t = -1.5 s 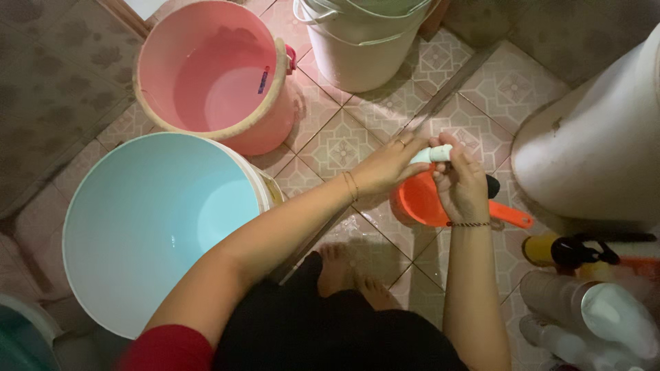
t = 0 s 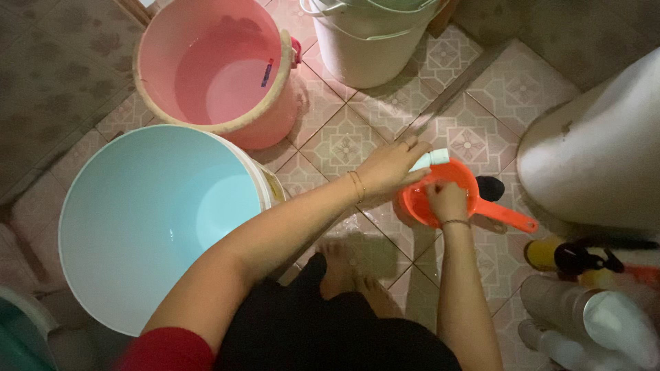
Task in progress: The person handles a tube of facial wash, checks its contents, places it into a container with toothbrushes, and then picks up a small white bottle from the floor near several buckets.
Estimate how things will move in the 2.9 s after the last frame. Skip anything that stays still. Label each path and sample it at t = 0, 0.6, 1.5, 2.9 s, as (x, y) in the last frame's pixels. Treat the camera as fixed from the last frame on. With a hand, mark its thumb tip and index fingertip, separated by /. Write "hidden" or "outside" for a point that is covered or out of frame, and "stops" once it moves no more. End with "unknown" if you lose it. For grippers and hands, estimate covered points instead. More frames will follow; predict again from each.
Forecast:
right hand: (427, 183)/(434, 189) (438, 139)/(429, 152) (441, 146)/(442, 134) (442, 153)/(449, 132)

